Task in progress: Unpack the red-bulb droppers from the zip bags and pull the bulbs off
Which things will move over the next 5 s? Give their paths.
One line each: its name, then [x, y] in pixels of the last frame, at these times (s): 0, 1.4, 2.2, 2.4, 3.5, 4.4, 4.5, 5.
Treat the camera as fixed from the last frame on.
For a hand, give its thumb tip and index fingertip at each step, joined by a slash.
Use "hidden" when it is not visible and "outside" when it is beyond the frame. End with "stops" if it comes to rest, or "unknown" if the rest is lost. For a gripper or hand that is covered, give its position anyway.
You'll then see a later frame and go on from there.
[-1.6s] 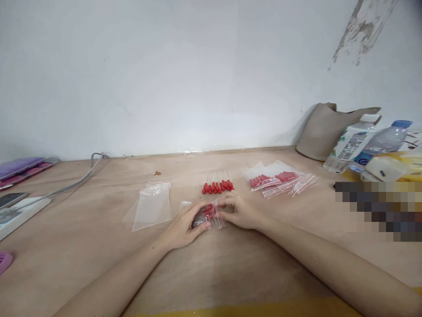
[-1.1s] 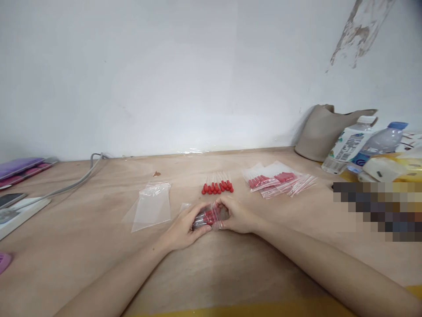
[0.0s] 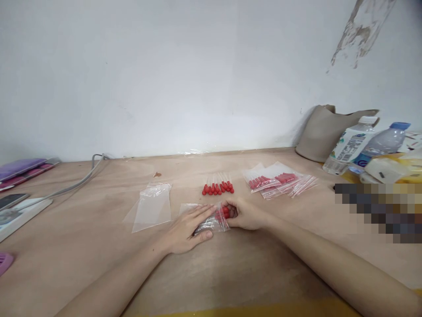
clear zip bag: [208, 220] [195, 224] [154, 206] stops
bunch of red-bulb droppers: [224, 212] [220, 184] [213, 185] [224, 185] stops
row of red-bulb droppers: [218, 187] [218, 187] [206, 187] [215, 186] stops
left hand: [211, 235]/[217, 207] [194, 208]/[187, 213] [208, 197]/[205, 180] [213, 194]/[211, 180] [206, 191]/[206, 185] [202, 189]/[201, 186] [205, 193]/[202, 188] [204, 196]/[200, 187]
right hand: [224, 224]/[221, 214] [220, 180]/[213, 179] [211, 189]/[210, 187] [222, 192]/[223, 186] [226, 182]/[226, 179] [253, 194]/[254, 183] [259, 193]/[253, 185] [268, 168]/[265, 168]

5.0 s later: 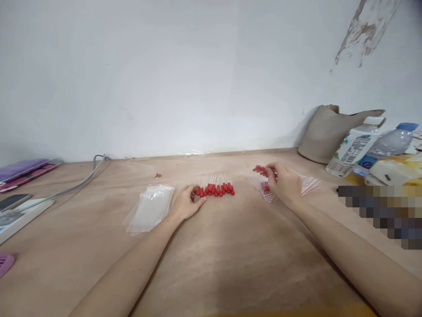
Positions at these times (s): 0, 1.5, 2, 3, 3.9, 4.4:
clear zip bag: [265, 174] [198, 257] [198, 257] [196, 258] [208, 233] [208, 231]
bunch of red-bulb droppers: hidden [206, 241] [207, 241] [205, 242] [208, 228] [214, 224]
bunch of red-bulb droppers: hidden [210, 249] [210, 249] [207, 250] [211, 238] [213, 236]
left hand: [205, 198]/[201, 189] [214, 224]/[220, 225] [216, 225]/[219, 230] [217, 231]/[215, 240] [203, 249]/[204, 211] [207, 242]/[209, 210]
right hand: [269, 170]/[267, 170] [225, 231]/[224, 237] [222, 229]/[223, 232] [222, 231]/[225, 237] [215, 231]/[215, 231] [215, 227]/[212, 227]

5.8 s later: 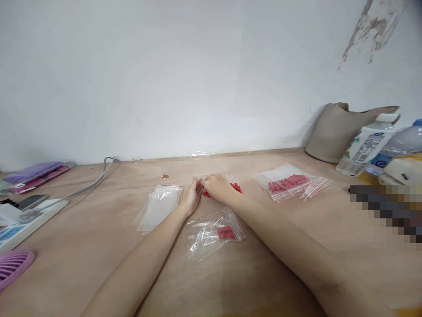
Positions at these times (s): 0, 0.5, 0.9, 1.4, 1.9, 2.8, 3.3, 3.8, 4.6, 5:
bunch of red-bulb droppers: [222, 233] [222, 233] [222, 233] [222, 236] [226, 234] [261, 174] [231, 184] [226, 187] [230, 188] [236, 187]
single red-bulb dropper: hidden hidden hidden [191, 189] [191, 189] [191, 189] [194, 182] [196, 177] [201, 190] [202, 191]
right hand: [204, 187]/[204, 186] [238, 200]/[234, 198] [234, 217]/[232, 217] [230, 242]/[229, 235] [233, 242]/[231, 235] [266, 169]/[263, 170] [231, 181]/[224, 179] [227, 187]/[223, 187] [234, 186]/[232, 184] [241, 237]/[225, 222]

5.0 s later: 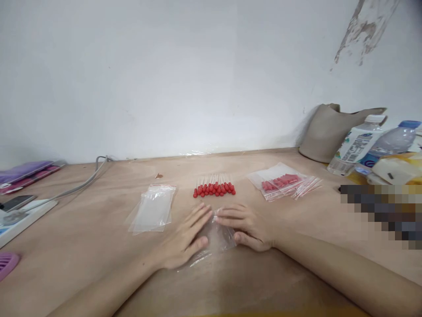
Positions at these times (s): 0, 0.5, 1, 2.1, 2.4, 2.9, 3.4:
clear zip bag: [210, 240] [207, 239] [189, 216] [151, 208] stops
clear zip bag: [281, 180] [281, 180] [281, 178] [204, 229] [209, 227] stops
left hand: [206, 237]/[214, 214] [205, 218]/[205, 213] [181, 202]/[179, 201] [194, 218]/[193, 200] [220, 224]/[227, 212] [219, 216]/[230, 211] [219, 218]/[228, 220]
right hand: [233, 236]/[217, 222] [252, 197]/[249, 195] [280, 185]/[278, 188] [221, 217]/[222, 220] [233, 213]/[232, 216] [231, 219]/[230, 217] [230, 229]/[227, 225]

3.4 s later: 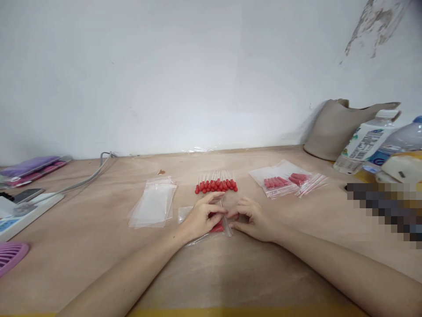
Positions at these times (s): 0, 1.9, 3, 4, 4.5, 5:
bunch of red-bulb droppers: hidden hidden [218, 212] [226, 208] [240, 198] [245, 172]
left hand: [221, 214]/[230, 216] [227, 218]/[225, 224] [217, 226]/[220, 207] stops
right hand: [231, 225]/[229, 221] [233, 217]/[235, 223] [223, 218]/[222, 212] [229, 210]/[227, 208] [243, 195]/[242, 194] [249, 175]/[242, 171]

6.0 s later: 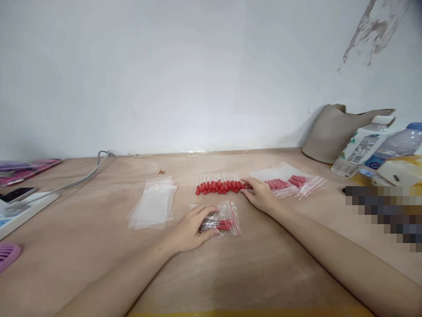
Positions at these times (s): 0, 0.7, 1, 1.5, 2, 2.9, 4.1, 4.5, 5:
bunch of red-bulb droppers: [222, 225] [222, 225] [222, 225] [222, 225] [225, 223] [241, 210] [245, 177] [250, 180] [248, 184]
right hand: [244, 190]/[240, 181] [248, 188]/[241, 177] [243, 186]/[242, 177] [241, 189]/[242, 182] [228, 233]/[225, 225] [243, 218]/[241, 211] [240, 175]/[241, 174] [252, 175]/[252, 175] [247, 181]/[245, 182]

